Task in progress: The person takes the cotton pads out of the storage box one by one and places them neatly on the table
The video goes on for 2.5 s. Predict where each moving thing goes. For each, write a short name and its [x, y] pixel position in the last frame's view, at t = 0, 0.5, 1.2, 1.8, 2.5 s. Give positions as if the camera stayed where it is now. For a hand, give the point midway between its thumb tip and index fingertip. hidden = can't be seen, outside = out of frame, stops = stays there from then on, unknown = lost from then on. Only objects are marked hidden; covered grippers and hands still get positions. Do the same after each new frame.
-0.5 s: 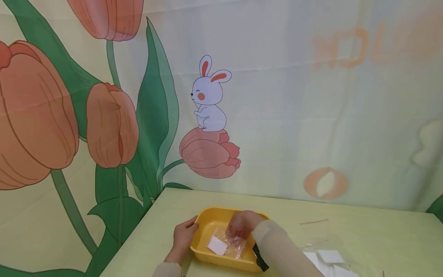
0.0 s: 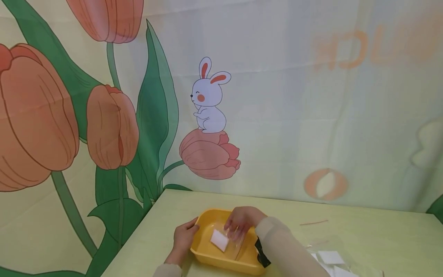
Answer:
white cotton pad in clear plastic bag: [226, 241] [227, 230] [245, 221] [274, 221] [303, 238]
right hand: [222, 220] [223, 210] [240, 203] [266, 203] [291, 218]

